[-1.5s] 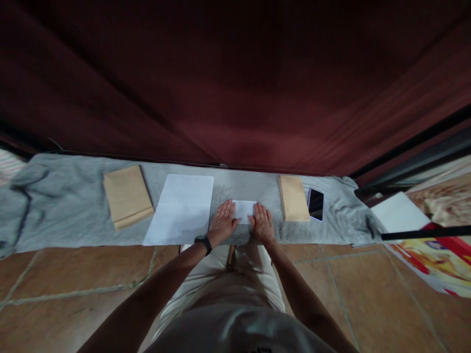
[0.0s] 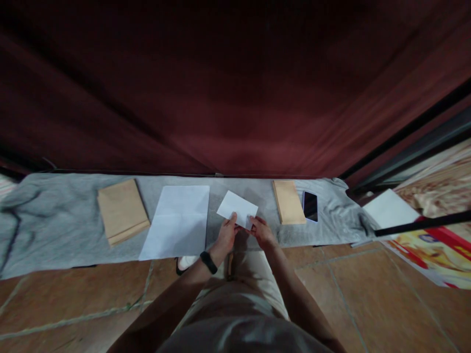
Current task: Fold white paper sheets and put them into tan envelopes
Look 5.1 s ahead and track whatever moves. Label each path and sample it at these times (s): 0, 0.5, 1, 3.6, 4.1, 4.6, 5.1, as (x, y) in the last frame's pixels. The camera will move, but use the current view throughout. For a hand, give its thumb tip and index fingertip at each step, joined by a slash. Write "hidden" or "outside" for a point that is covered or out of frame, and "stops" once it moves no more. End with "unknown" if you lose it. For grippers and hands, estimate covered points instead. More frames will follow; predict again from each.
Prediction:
folded white paper sheet: (237, 210) (239, 217) stops
left hand: (236, 213)/(241, 215) (227, 224)/(224, 211) (226, 226)/(225, 215) (236, 226)/(236, 213) (236, 226)/(236, 213) (236, 226)/(236, 213) (233, 225)/(232, 211)
right hand: (251, 216)/(249, 219) (253, 219)/(255, 210) (247, 222)/(245, 213) unknown

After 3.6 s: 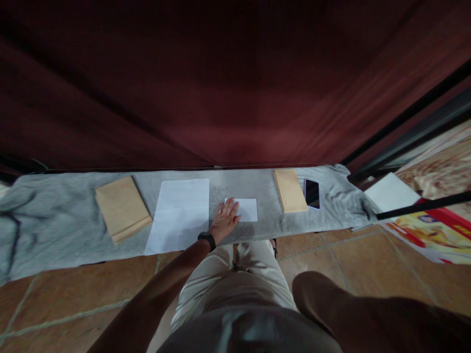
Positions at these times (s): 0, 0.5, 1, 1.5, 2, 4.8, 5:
folded white paper sheet: (241, 210) (241, 209) (241, 208) (240, 207) (239, 206) (246, 198) (242, 207)
left hand: (238, 217)/(238, 204) (238, 217)/(237, 204) (238, 217)/(238, 204) (235, 216)/(233, 203) (243, 217)/(243, 205) (236, 205)/(235, 201) (231, 208)/(228, 198)

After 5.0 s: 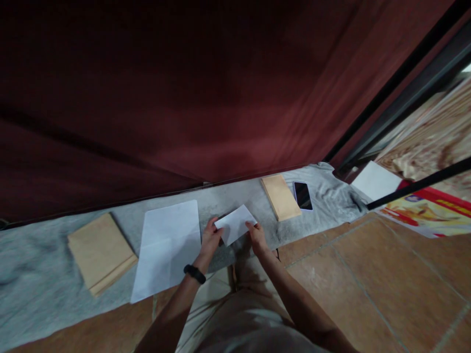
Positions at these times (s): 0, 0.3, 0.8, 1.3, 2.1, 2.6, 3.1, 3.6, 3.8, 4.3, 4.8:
left hand: (224, 228)/(220, 217) (222, 228)/(218, 214) (228, 230)/(228, 218) (232, 236)/(228, 222) (240, 245)/(236, 229) (235, 249)/(233, 233) (238, 237)/(237, 222) (239, 238)/(241, 222) (239, 237)/(241, 223) (235, 236)/(230, 221) (235, 235)/(227, 221)
right hand: (247, 220)/(244, 221) (252, 225)/(249, 216) (237, 233)/(236, 220) (241, 230)/(243, 216) (247, 228)/(249, 215) (238, 234)/(236, 222) (244, 234)/(243, 219) (243, 230)/(240, 219) (241, 232)/(238, 219) (244, 231)/(246, 216) (245, 230)/(246, 216)

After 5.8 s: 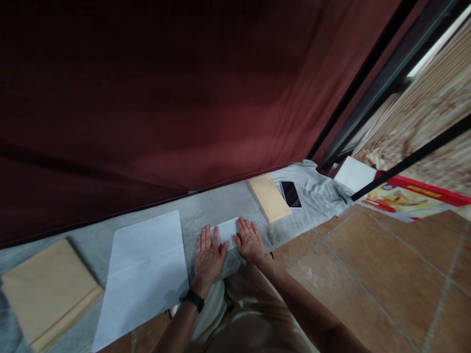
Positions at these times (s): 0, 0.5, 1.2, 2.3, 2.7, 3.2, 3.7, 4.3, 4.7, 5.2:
left hand: (224, 244)/(216, 229) (220, 244)/(217, 229) (219, 251)/(208, 236) (220, 240)/(217, 236) (212, 244)/(207, 234) (212, 246)/(209, 235) (230, 242)/(229, 229) (232, 240)/(231, 226) (234, 241)/(232, 226) (229, 244)/(218, 229)
right hand: (235, 236)/(237, 222) (228, 239)/(230, 224) (242, 227)/(241, 226) (242, 232)/(244, 221) (243, 232)/(242, 220) (242, 233)/(239, 221) (235, 241)/(232, 228) (237, 236)/(236, 223) stops

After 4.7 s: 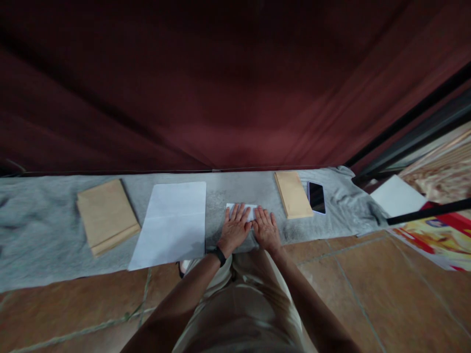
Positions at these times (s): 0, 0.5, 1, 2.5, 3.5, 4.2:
left hand: (249, 223)/(250, 210) (244, 224)/(237, 208) (238, 224)/(234, 209) (248, 255)/(251, 230) (248, 246)/(245, 224) (234, 227)/(230, 214)
right hand: (255, 223)/(254, 211) (255, 223)/(254, 210) (244, 223)/(246, 210) (256, 225)/(256, 212) (254, 221)/(256, 208) (257, 226)/(258, 213)

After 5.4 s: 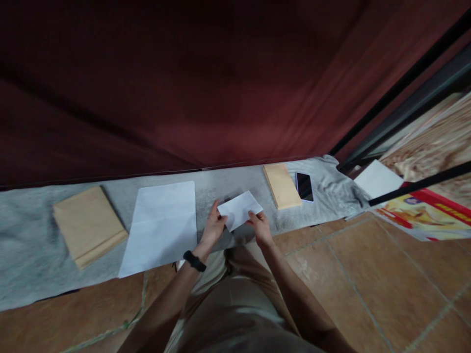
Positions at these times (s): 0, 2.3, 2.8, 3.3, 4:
tan envelope: (89, 224) (102, 229) (189, 226) (201, 228) (216, 240)
left hand: (229, 217)/(220, 201) (127, 236)/(112, 246) (210, 240)/(203, 240) (223, 262)/(220, 261) (211, 255)/(218, 226)
right hand: (250, 211)/(248, 210) (252, 218)/(251, 209) (219, 230)/(215, 230) (224, 232)/(221, 230) (242, 237)/(238, 235)

